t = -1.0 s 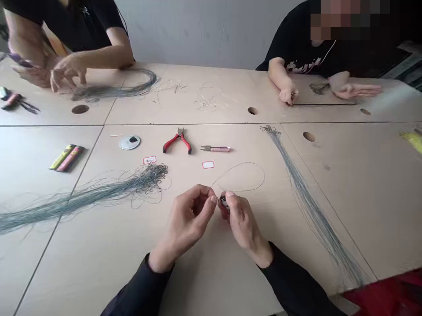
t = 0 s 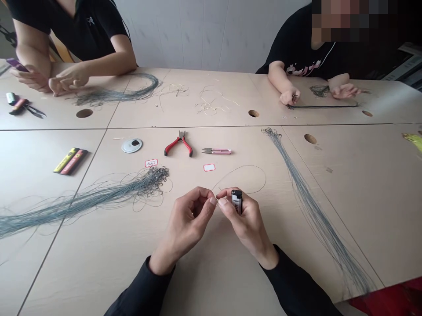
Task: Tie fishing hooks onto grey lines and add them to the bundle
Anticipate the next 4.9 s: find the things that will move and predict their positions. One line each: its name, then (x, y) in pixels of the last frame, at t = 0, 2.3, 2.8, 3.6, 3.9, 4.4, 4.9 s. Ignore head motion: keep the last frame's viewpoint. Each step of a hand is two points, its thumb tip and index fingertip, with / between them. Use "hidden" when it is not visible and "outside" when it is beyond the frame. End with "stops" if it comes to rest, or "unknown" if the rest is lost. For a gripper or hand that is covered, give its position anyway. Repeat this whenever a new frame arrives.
black and white lighter: (237, 202) hidden (252, 214) (170, 167) (162, 166) (175, 192) (173, 194)
left hand: (217, 196)/(214, 206) (262, 128)/(258, 126) (143, 177)/(152, 175) (134, 192)/(139, 191) (133, 192)/(138, 191) (140, 201)/(149, 193) (132, 196)/(139, 198)

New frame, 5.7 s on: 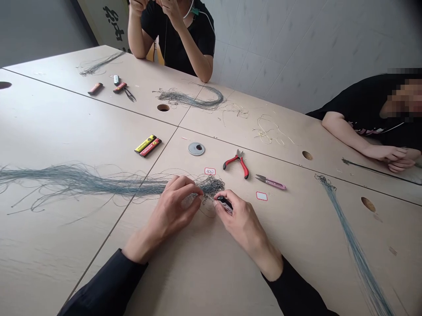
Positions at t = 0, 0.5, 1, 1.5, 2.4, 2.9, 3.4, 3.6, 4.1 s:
black and white lighter: (226, 204) (232, 201) (224, 203) (221, 193) (261, 190) (348, 212) outside outside (341, 233)
single grey line with hook: hidden hidden hidden hidden (236, 188) (274, 201) (342, 222) (316, 216) (344, 231)
left hand: (199, 194)/(205, 198) (196, 204)/(208, 200) (196, 188)/(198, 191) (195, 193)/(199, 198) (190, 189)/(198, 190) (189, 188)/(196, 190) (192, 183)/(198, 181) (238, 203)/(246, 200) (272, 219)/(267, 218)
right hand: (215, 203)/(213, 200) (225, 201)/(221, 198) (215, 201)/(213, 203) (216, 194)/(213, 193) (252, 188)/(252, 191) unknown

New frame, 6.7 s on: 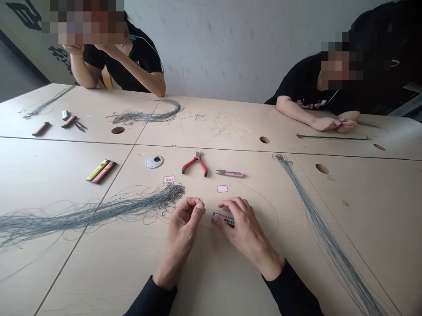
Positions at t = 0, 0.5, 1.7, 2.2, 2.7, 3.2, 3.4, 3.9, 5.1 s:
pink thread snips: (230, 173) (232, 170) (231, 208) (232, 206) (232, 206) (234, 206) (236, 205) (234, 206) (246, 201)
single grey line with hook: (274, 212) (255, 240) (273, 211) (274, 211) (273, 210) (274, 212) (274, 212) (276, 212) (283, 213)
left hand: (205, 200)/(202, 208) (204, 198)/(203, 207) (214, 205)/(214, 211) (213, 206)/(211, 211) (214, 207)/(214, 213) (214, 208)/(216, 210) (214, 209)/(215, 200) (214, 208)/(213, 215) (193, 167)/(194, 163)
right hand: (219, 209)/(220, 203) (232, 173)/(232, 173) (216, 205)/(215, 213) (218, 203)/(217, 212) (218, 204)/(218, 214) (216, 205)/(215, 214) (218, 205)/(218, 216) (217, 206)/(221, 220) (229, 198)/(229, 209)

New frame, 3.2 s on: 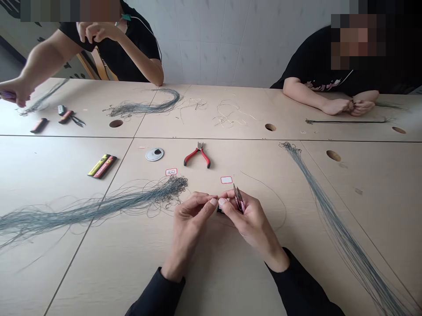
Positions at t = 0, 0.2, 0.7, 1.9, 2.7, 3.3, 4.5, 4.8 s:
pink thread snips: (239, 198) (241, 198) (240, 198) (255, 193) (269, 186) (263, 190) (285, 196) (285, 194)
red-handled pliers: (198, 153) (198, 153) (198, 153) (200, 151) (186, 163) (230, 201) (220, 206) (223, 209)
single grey line with hook: (283, 204) (283, 203) (285, 204) (293, 204) (296, 207) (296, 216) (256, 249) (253, 249)
left hand: (218, 201)/(220, 203) (218, 202)/(219, 193) (218, 201)/(217, 208) (194, 159)/(195, 156) (194, 164)/(198, 166) (223, 193)/(235, 199) (211, 192)/(229, 214) (216, 196)/(231, 219)
right hand: (219, 198)/(219, 207) (222, 197)/(222, 209) (221, 199)/(226, 213) (234, 190)/(234, 202) (247, 185)/(245, 193) (239, 187)/(236, 195) (265, 200)/(264, 210) (262, 196)/(261, 206)

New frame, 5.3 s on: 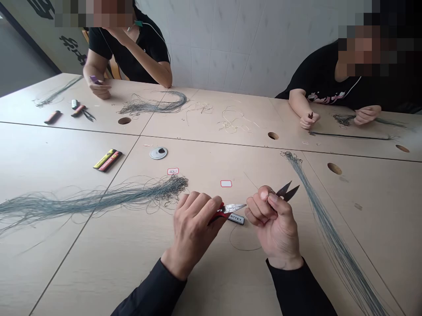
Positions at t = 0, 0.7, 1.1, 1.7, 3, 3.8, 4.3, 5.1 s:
pink thread snips: (284, 195) (282, 199) (275, 201) (254, 203) (249, 204) (242, 211) (240, 211) (240, 220)
red-handled pliers: (221, 212) (229, 218) (211, 201) (224, 211) (222, 211) (222, 213) (221, 209) (224, 218)
single grey line with hook: (237, 248) (237, 249) (234, 249) (239, 255) (236, 257) (237, 257) (250, 256) (273, 206)
left hand: (228, 207)/(223, 212) (224, 205)/(228, 211) (224, 198)/(219, 213) (211, 193)/(238, 215) (215, 194)/(230, 227) (223, 195)/(225, 225) (217, 194)/(229, 226) (222, 204)/(229, 239)
right hand: (265, 191)/(263, 202) (265, 198)/(265, 210) (252, 197)/(250, 208) (233, 196)/(230, 205) (229, 198)/(229, 205) (227, 205)/(228, 207) (241, 199)/(232, 226) (239, 206)/(243, 240)

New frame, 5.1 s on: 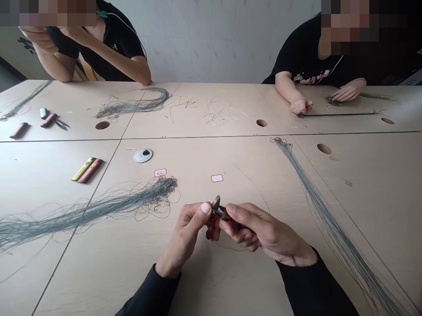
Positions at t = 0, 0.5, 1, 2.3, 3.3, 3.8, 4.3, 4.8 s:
pink thread snips: (228, 217) (224, 215) (222, 213) (221, 213) (239, 197) (239, 193) (235, 194) (226, 183)
red-handled pliers: (214, 216) (212, 214) (211, 213) (208, 209) (202, 196) (199, 196) (201, 197) (193, 195)
single grey line with hook: (262, 197) (263, 197) (264, 197) (265, 197) (245, 250) (242, 250) (243, 250) (245, 252)
left hand: (209, 202)/(221, 237) (207, 201)/(218, 232) (204, 200)/(216, 230) (203, 198)/(217, 225) (210, 199)/(217, 199) (212, 197)/(212, 208) (214, 199)/(213, 209) (207, 196)/(206, 211)
right hand: (225, 203)/(233, 237) (222, 203)/(233, 234) (221, 203)/(232, 232) (219, 201)/(228, 231) (217, 196)/(218, 211) (220, 193)/(222, 207) (219, 192)/(224, 208) (229, 188)/(221, 176)

